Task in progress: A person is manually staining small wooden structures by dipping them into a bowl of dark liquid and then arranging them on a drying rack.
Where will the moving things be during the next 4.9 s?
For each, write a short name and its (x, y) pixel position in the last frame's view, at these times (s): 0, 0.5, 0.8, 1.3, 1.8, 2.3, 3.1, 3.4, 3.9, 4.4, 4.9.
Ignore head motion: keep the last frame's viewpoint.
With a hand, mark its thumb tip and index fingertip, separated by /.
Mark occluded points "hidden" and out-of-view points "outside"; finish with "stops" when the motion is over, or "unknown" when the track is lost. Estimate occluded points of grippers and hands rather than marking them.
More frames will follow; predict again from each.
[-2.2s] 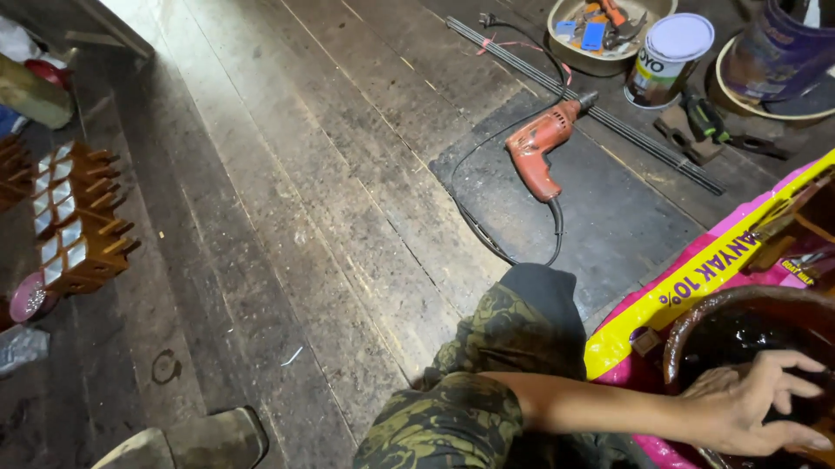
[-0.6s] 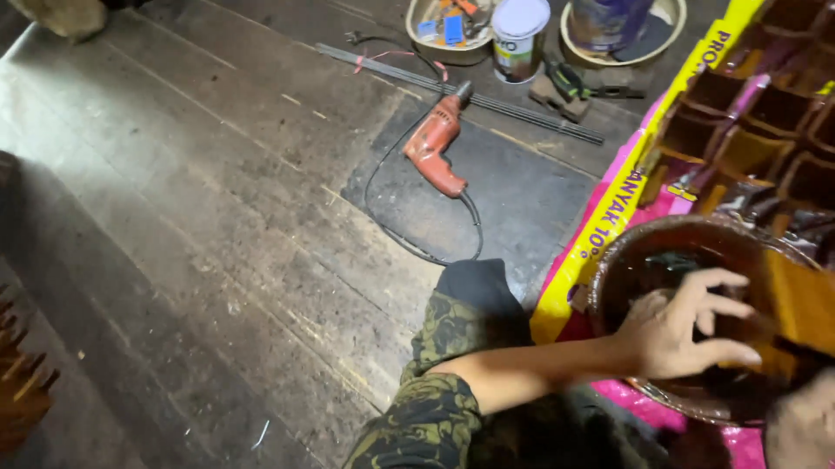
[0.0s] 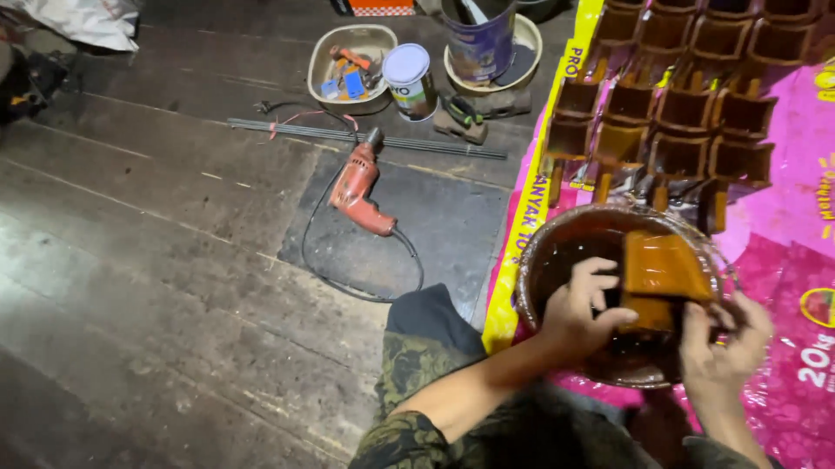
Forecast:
small wooden box with peg handle: (663, 280) (653, 285) (655, 274) (657, 292) (663, 285) (656, 289) (683, 286) (673, 288) (671, 292) (664, 290) (737, 303)
left hand: (634, 319)/(608, 268) (628, 324)/(598, 272) (628, 320)/(600, 271) (630, 332)/(602, 275) (634, 334)/(608, 272) (630, 335)/(606, 275) (635, 344)/(614, 277) (632, 334)/(608, 274) (634, 344)/(614, 282) (630, 337)/(607, 276) (638, 289)/(639, 253)
right hand: (702, 314)/(739, 305) (671, 312)/(713, 301) (673, 303)/(720, 292) (702, 309)/(746, 300) (715, 307)/(758, 300) (713, 317)/(756, 305) (729, 307)/(752, 307) (719, 310)/(753, 303) (725, 319)/(768, 312) (717, 318)/(759, 307) (829, 294)/outside

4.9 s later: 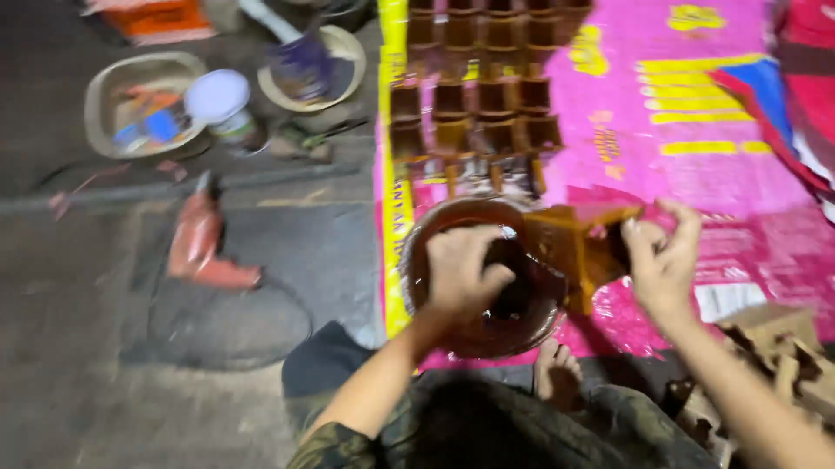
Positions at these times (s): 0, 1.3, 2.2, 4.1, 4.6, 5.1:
small wooden box with peg handle: (583, 250) (599, 34) (585, 21) (590, 44) stops
left hand: (512, 267)/(503, 234) (486, 161)/(455, 156) (494, 155)/(456, 148) unknown
right hand: (636, 223)/(664, 202) (610, 36)/(628, 33) (601, 14)/(614, 20) outside outside outside

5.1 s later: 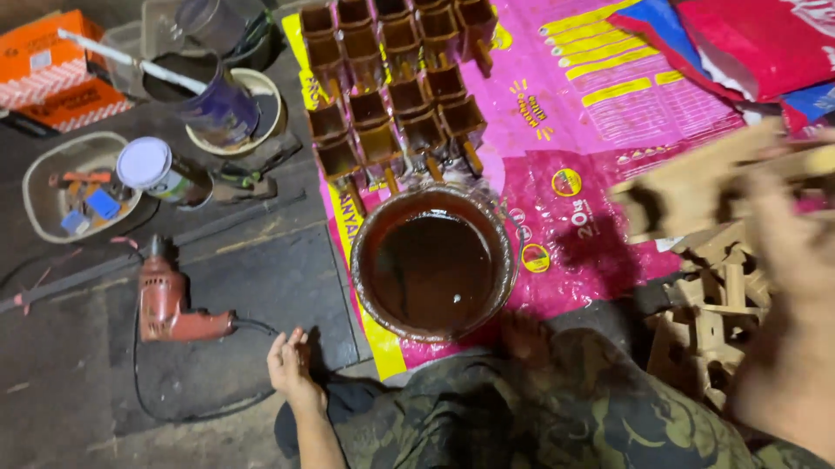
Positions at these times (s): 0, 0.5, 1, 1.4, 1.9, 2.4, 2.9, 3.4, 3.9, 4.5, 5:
small wooden box with peg handle: (691, 189) (434, 259) (423, 264) (419, 258) (431, 250) (427, 235) (429, 231) (433, 245) (441, 244) (426, 232) (420, 211)
left hand: (287, 346)/(282, 337) (288, 338)/(284, 329) (289, 333)/(288, 326) (292, 333)/(287, 326) (361, 282)/(343, 269) (400, 231)/(378, 239) (420, 245)/(380, 250) (426, 260)/(387, 251) (426, 263)/(387, 257) (413, 265)/(365, 263) (407, 264)/(347, 266)
right hand: (757, 167)/(809, 133) (446, 270)/(443, 256) (431, 274)/(431, 267) (428, 265)/(426, 262) (448, 263)/(443, 259) (465, 280)/(451, 276) (462, 295)/(451, 287) (487, 261)/(487, 238) (479, 248)/(474, 230) (455, 229)/(461, 192) (461, 210)/(465, 167)

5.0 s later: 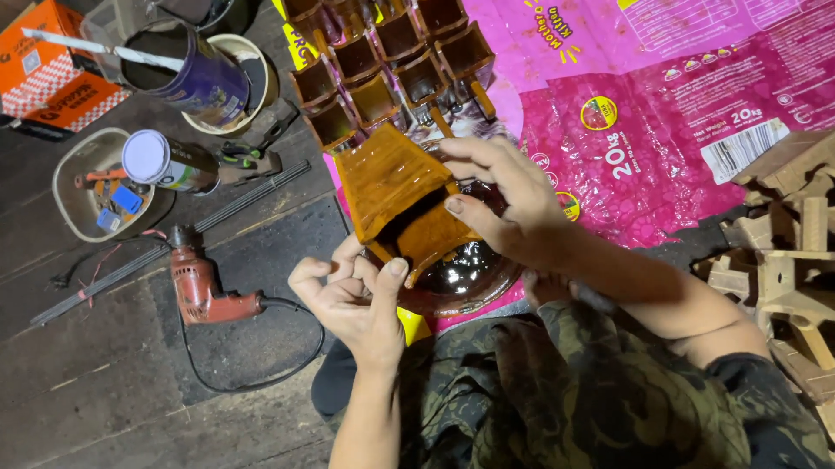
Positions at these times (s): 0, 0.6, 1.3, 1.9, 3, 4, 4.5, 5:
small wooden box with peg handle: (402, 202) (433, 230) (441, 230) (458, 222) (455, 201) (446, 228) (451, 238) (448, 228)
left hand: (398, 259)/(332, 271) (432, 279)/(383, 266) (444, 272)/(384, 256) (453, 242)/(412, 202) (467, 239)/(400, 227) (435, 265)/(383, 251) (439, 257)/(394, 240) (444, 272)/(397, 250)
right hand: (448, 198)/(446, 144) (461, 233)/(470, 206) (472, 223)/(483, 201) (461, 218)/(422, 189) (472, 192)/(495, 155) (476, 235)/(493, 201) (472, 229)/(486, 198) (490, 242)/(503, 209)

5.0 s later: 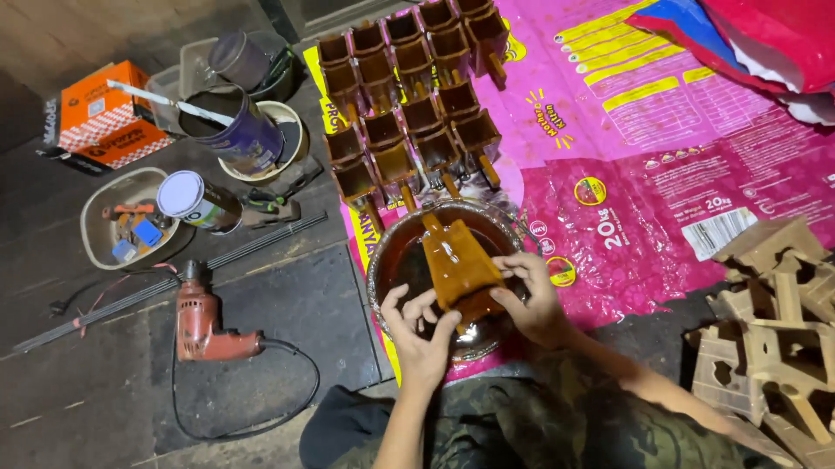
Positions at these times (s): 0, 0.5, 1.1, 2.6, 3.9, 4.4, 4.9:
small wooden box with peg handle: (461, 268) (462, 281) (454, 266) (492, 90) stops
left hand: (452, 313)/(410, 289) (448, 304)/(410, 282) (451, 311)/(407, 292) (375, 257)/(345, 247) unknown
right hand: (495, 291)/(508, 260) (485, 283)/(493, 254) (488, 292)/(506, 256) (504, 72)/(517, 66) (790, 207)/(794, 205) outside outside

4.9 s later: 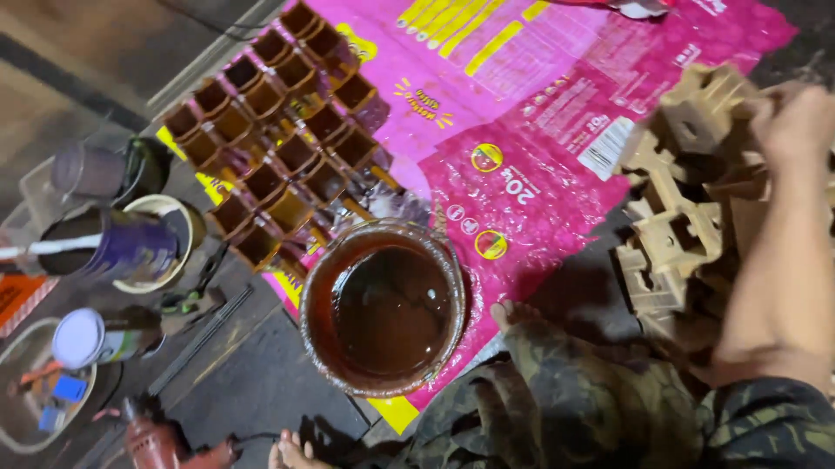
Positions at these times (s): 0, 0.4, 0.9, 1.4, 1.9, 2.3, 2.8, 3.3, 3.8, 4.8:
small wooden box with peg handle: (711, 107) (541, 130) (381, 298) (380, 298) (379, 302) (363, 302) (351, 301) (362, 289) (381, 288) (324, 295)
left hand: (281, 447)/(279, 444) (284, 436)/(281, 436) (292, 423)/(290, 421) (292, 411)/(291, 412) (284, 408)/(274, 414) (319, 347)/(289, 345) (327, 315)/(315, 324) (358, 306)/(322, 323) (382, 305)/(339, 317) (331, 330)/(266, 353)
right hand: (760, 102)/(758, 93) (611, 118)/(597, 106) (400, 306)/(399, 305) (397, 301)/(392, 305) (385, 300)/(382, 306) (394, 312)/(382, 313) (399, 338)/(389, 334) (413, 323)/(396, 320) (409, 287)/(397, 271) (342, 282)/(329, 238)

